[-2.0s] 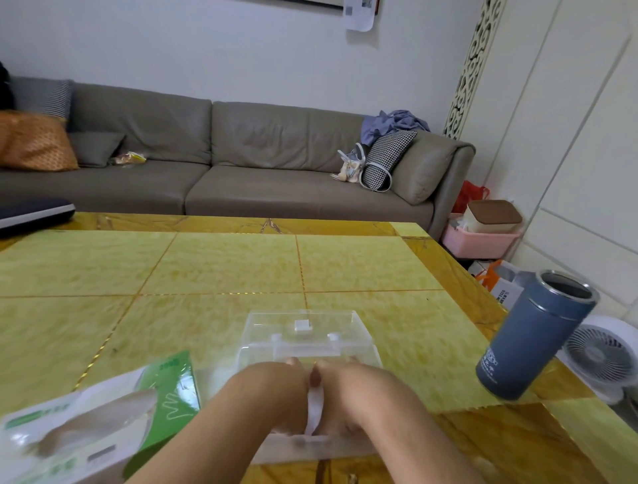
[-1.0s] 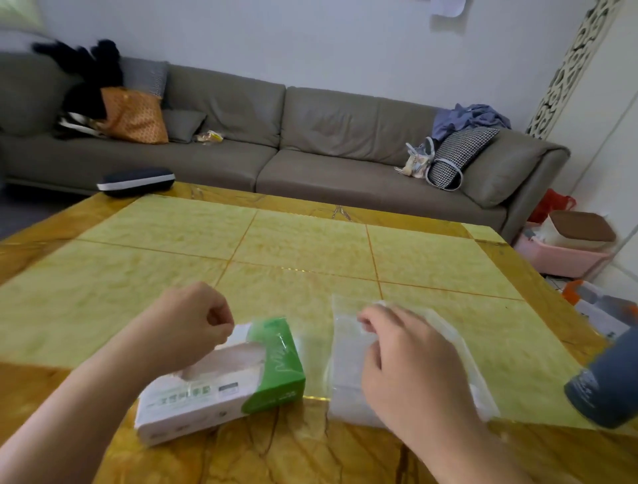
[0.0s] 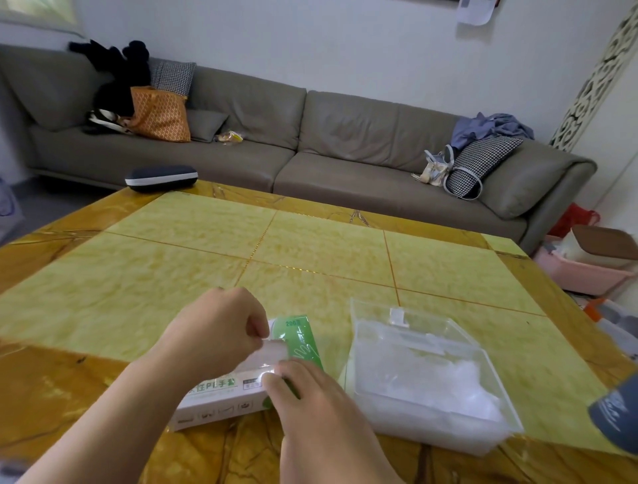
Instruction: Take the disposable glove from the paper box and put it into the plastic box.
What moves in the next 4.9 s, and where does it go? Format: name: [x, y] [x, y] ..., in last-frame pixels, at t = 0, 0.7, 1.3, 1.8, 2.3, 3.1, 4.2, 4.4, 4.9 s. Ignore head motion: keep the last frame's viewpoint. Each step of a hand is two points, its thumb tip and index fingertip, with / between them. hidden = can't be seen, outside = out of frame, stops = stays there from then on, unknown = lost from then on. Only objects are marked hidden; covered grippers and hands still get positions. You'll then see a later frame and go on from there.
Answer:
clear disposable plastic glove: [263, 351] [250, 350] [275, 295] [340, 345] [345, 326] [401, 315] [442, 372] [440, 375] [445, 382]
left hand: [256, 334]/[265, 339] [239, 323]/[242, 332] [257, 269]/[272, 281] [326, 279]/[363, 327] [302, 295]/[314, 308] [332, 262]/[341, 259] [443, 377]/[433, 374] [430, 399]/[421, 349] [408, 401]/[414, 365]
right hand: [287, 467]/[268, 404] [287, 420]/[265, 367] [303, 381]/[278, 345] [377, 308]/[379, 318] [402, 307]/[397, 317] [467, 315]/[466, 328] [472, 353]/[469, 361] [481, 364]/[482, 367] [493, 351]/[496, 353]

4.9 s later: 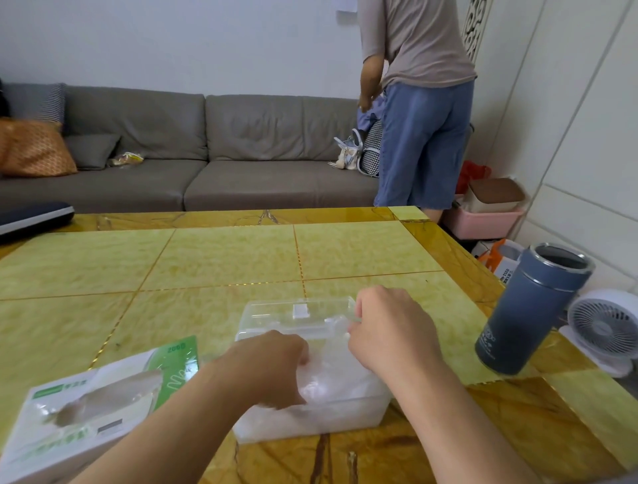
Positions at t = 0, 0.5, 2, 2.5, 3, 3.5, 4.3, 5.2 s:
clear disposable plastic glove: [329, 367] [308, 376] [309, 371] hidden hidden hidden hidden hidden
clear disposable plastic glove: hidden hidden hidden hidden hidden hidden [108, 396] [110, 327]
left hand: [297, 397]/[307, 357] [297, 402]/[301, 366] [264, 373]/[288, 363] [238, 341]/[254, 331] [139, 381]/[116, 408] [156, 372]/[129, 401] [100, 358]/[115, 353] [56, 301]/[102, 330]
right hand: [367, 323]/[366, 325] [344, 384]/[335, 375] [332, 365]/[318, 356] [329, 335]/[306, 336] [301, 326]/[279, 334] [306, 327]/[282, 338] [157, 466]/[143, 405] [188, 367]/[163, 374]

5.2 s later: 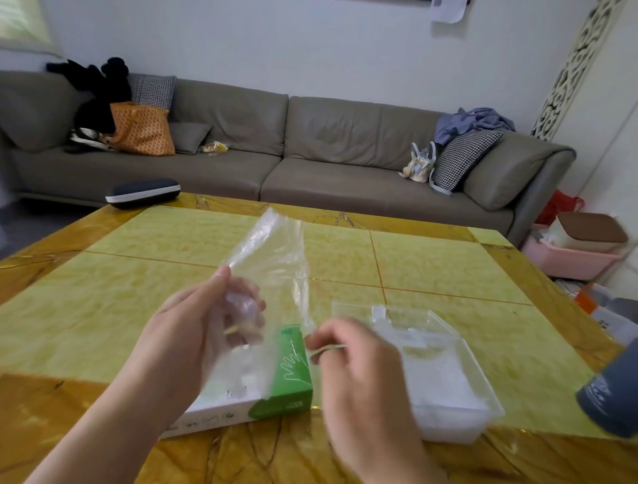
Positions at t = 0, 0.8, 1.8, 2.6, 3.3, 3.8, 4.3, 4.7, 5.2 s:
clear disposable plastic glove: [261, 299] [304, 349] [303, 343] [374, 343] [422, 371] [423, 376] [408, 386] [405, 377] [401, 384]
left hand: [226, 269]/[255, 301] [282, 314]/[297, 327] [251, 304]/[275, 309] [412, 423]/[423, 392] [420, 369]/[407, 354] [405, 403]/[403, 362] [409, 399]/[397, 379] [400, 385]/[409, 351] [375, 381]/[391, 359]
right hand: [328, 349]/[304, 351] [357, 322]/[358, 335] [392, 329]/[388, 314] [429, 319]/[428, 330] [434, 335]/[435, 346] [440, 338]/[452, 352] [430, 362]/[416, 361] [402, 406]/[406, 377] [430, 394]/[432, 383]

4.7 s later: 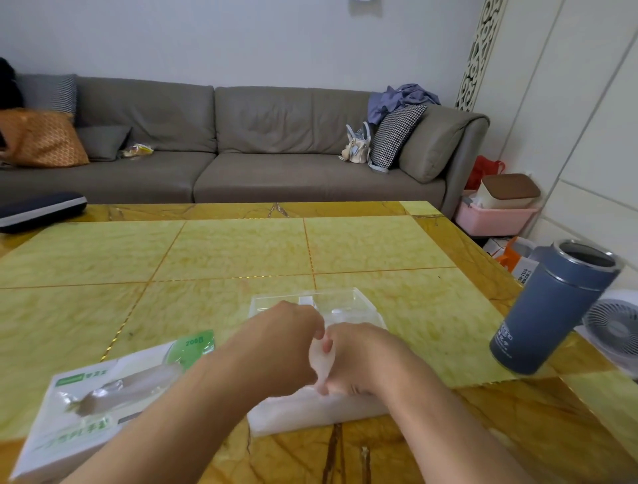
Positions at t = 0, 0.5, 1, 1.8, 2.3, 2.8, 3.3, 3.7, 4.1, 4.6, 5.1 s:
clear disposable plastic glove: hidden hidden hidden hidden hidden [120, 351] [221, 354] [223, 391] [184, 349] [190, 333] [156, 337]
left hand: [313, 373]/[323, 336] [293, 374]/[314, 347] [277, 374]/[296, 348] [222, 341]/[254, 334] [117, 378]/[128, 389] [73, 300]/[91, 308] [168, 339]/[175, 328] [208, 348]/[225, 362] [150, 314]/[161, 326] [121, 308]/[131, 310] [109, 297]/[126, 272]
right hand: [320, 393]/[326, 362] [349, 375]/[353, 363] [347, 384]/[355, 389] [355, 346]/[341, 352] [203, 410]/[160, 360] [165, 464]/[138, 393] [238, 297]/[230, 313] [216, 324]/[225, 337] [241, 346]/[252, 353] [264, 326]/[274, 347] [254, 328]/[268, 314]

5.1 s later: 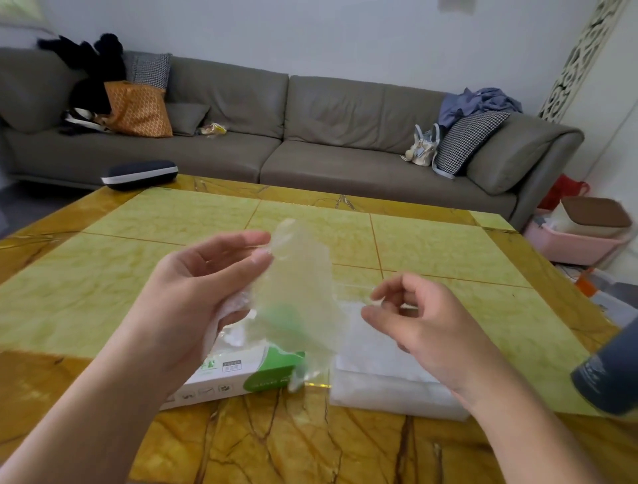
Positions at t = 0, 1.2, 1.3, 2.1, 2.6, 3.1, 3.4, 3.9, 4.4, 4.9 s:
clear disposable plastic glove: [294, 299] [421, 346] [422, 350] [404, 357] [397, 364] [392, 369] [400, 364] hidden hidden hidden
left hand: [266, 258]/[272, 238] [422, 368]/[397, 319] [421, 379]/[392, 331] [400, 378]/[388, 359] [375, 379]/[377, 345] [362, 361]/[375, 315] [364, 349]/[373, 357] [222, 318]/[232, 320] [214, 333]/[230, 329] [233, 283]/[242, 286]
right hand: [363, 310]/[374, 299] [460, 326]/[460, 335] [459, 329]/[464, 337] [429, 359]/[437, 368] [418, 383]/[434, 381] [414, 378]/[410, 359] [419, 365]/[419, 365] [330, 365]/[297, 320] [272, 426]/[249, 370] [264, 416]/[243, 356]

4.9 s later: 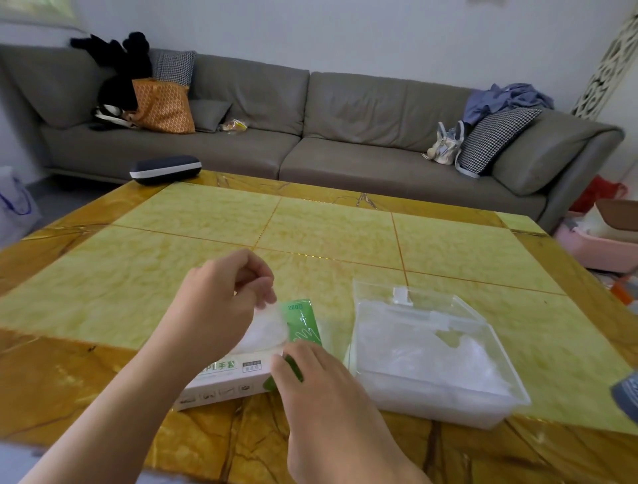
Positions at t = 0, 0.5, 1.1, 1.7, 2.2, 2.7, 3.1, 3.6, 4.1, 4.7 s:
clear disposable plastic glove: [261, 327] [244, 276] [338, 317] [381, 311] [402, 311] [412, 350] [452, 359] [441, 374] [423, 369] [427, 369]
left hand: [261, 280]/[270, 283] [188, 220]/[194, 212] [289, 263]/[296, 243] [311, 254]/[326, 281] [374, 342]/[364, 339] [395, 313]/[400, 291] [434, 366]/[434, 336] [423, 378]/[425, 359] [395, 382]/[403, 350] [398, 368]/[406, 357]
right hand: [290, 415]/[269, 354] [290, 407]/[269, 348] [386, 291]/[379, 295] [440, 275]/[431, 266] [458, 281]/[445, 277] [470, 323]/[457, 323] [501, 348]/[485, 352] [478, 316]/[469, 319] [438, 382]/[453, 378] [438, 371]/[433, 371]

